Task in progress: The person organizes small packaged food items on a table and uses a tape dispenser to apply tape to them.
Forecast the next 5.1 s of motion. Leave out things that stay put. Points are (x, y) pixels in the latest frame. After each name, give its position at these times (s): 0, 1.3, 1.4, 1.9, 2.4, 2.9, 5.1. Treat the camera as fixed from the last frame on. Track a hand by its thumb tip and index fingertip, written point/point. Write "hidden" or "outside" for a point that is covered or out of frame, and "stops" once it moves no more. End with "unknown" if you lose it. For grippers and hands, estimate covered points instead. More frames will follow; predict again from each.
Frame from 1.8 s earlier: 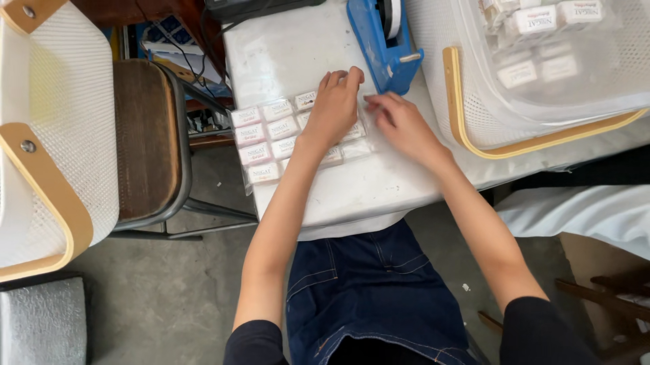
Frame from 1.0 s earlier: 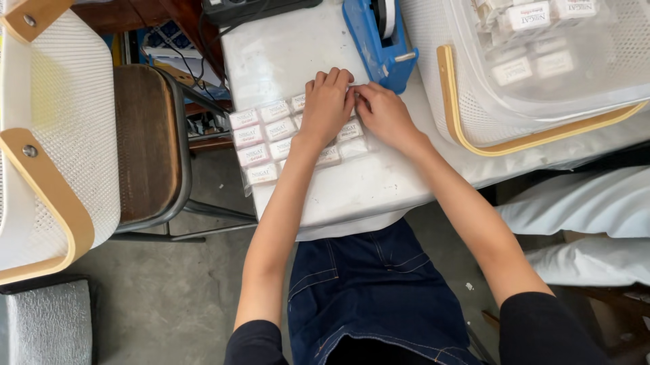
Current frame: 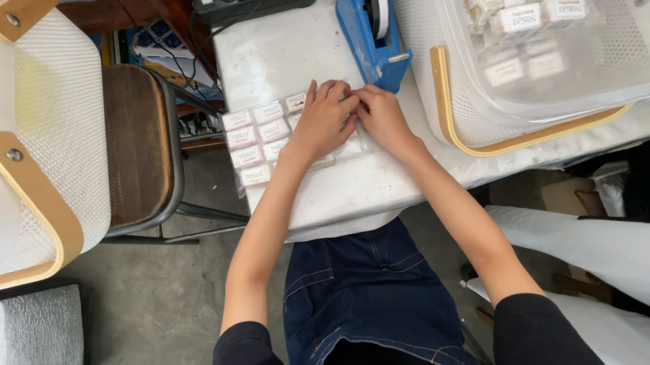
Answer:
blue tape dispenser: (374, 43) (370, 25) (371, 27) (365, 32) (368, 37) stops
left hand: (353, 119)/(351, 116) (361, 117)/(352, 113) (362, 118)/(352, 113) (360, 119)/(350, 112) (361, 116)/(357, 103) (360, 115)/(360, 95) (356, 118)/(352, 96)
right hand: (354, 103)/(346, 96) (372, 64)/(416, 41) (378, 81)/(413, 44) (360, 69)/(383, 59) (364, 24)/(368, 36) (369, 31)/(370, 46) unknown

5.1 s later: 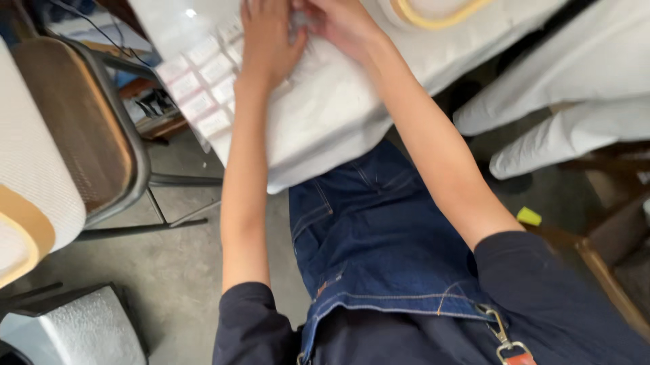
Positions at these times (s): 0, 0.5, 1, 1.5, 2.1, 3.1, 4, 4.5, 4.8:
left hand: (305, 33)/(293, 7) (298, 33)/(298, 29) (298, 21)/(294, 17) (297, 36)/(298, 33) (297, 35)/(298, 33) (299, 15)/(297, 18) (295, 6)/(295, 12) stops

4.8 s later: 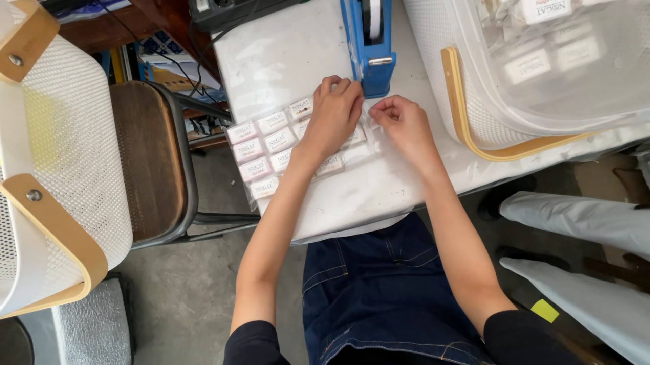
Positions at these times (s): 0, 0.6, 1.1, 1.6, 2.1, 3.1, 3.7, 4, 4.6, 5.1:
left hand: (360, 99)/(359, 103) (358, 105)/(357, 103) (362, 104)/(356, 104) (362, 104)/(355, 103) (359, 103)/(356, 98) (349, 89)/(349, 89) (351, 93)/(353, 85) (353, 91)/(355, 87) (359, 91)/(352, 88) (359, 93)/(355, 79)
right hand: (373, 113)/(374, 110) (368, 118)/(369, 114) (367, 117)/(368, 113) (371, 117)/(376, 113) (371, 117)/(372, 112) (372, 112)/(359, 106) (362, 103)/(358, 98) (369, 121)/(365, 101) (384, 109)/(382, 100) (384, 93)/(385, 95)

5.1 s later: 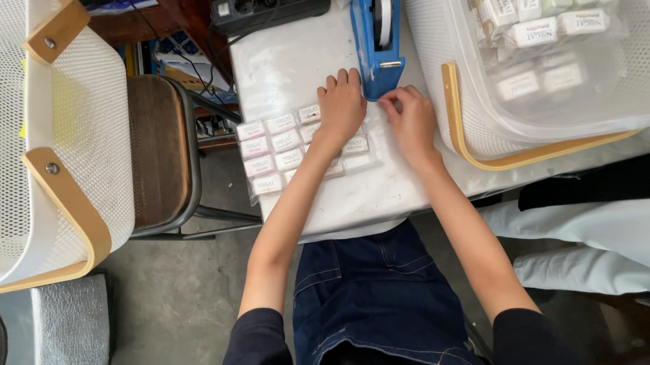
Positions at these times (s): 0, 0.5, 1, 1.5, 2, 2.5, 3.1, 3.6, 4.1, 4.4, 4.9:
left hand: (359, 99)/(357, 86) (363, 117)/(359, 101) (367, 123)/(359, 96) (366, 127)/(362, 106) (362, 127)/(359, 95) (362, 127)/(357, 91) (362, 114)/(354, 83) (361, 121)/(354, 87) (365, 130)/(357, 98) (364, 134)/(358, 111) (361, 127)/(356, 111)
right hand: (382, 99)/(384, 101) (377, 137)/(372, 129) (373, 130)/(373, 122) (378, 121)/(368, 117) (370, 129)/(363, 121) (367, 133)/(359, 122) (364, 128)/(356, 107) (363, 126)/(354, 102) (373, 114)/(359, 98) (374, 114)/(365, 100) (365, 133)/(361, 128)

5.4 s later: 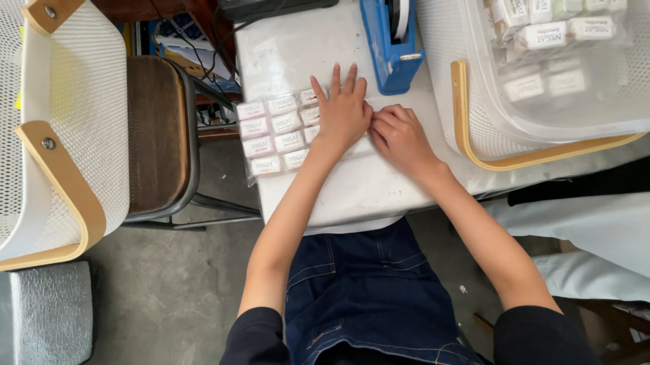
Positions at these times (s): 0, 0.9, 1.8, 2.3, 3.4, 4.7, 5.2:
left hand: (364, 105)/(362, 89) (364, 105)/(359, 83) (364, 104)/(360, 85) (363, 104)/(359, 85) (362, 103)/(358, 87) (359, 93)/(358, 95) (355, 92)/(357, 98)
right hand: (371, 128)/(369, 124) (385, 120)/(377, 115) (405, 35)/(399, 43) (408, 58)/(401, 68) (390, 77)/(381, 85) (380, 110)/(378, 107) (377, 100)/(372, 101)

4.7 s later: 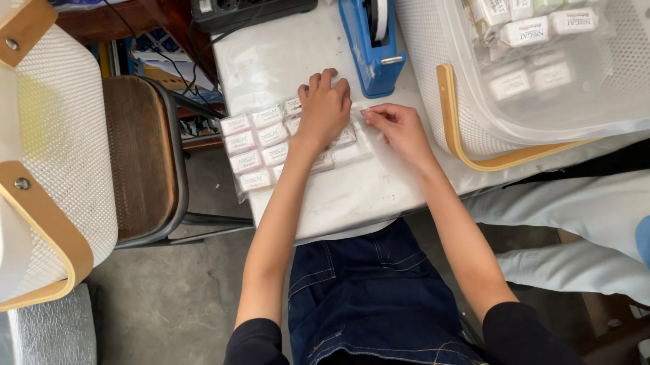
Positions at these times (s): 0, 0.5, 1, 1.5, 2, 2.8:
right hand: (367, 114)/(365, 111) (363, 105)/(359, 105) (357, 106)/(353, 104) (354, 101)/(349, 106) (353, 104)/(353, 98) (368, 111)/(366, 114)

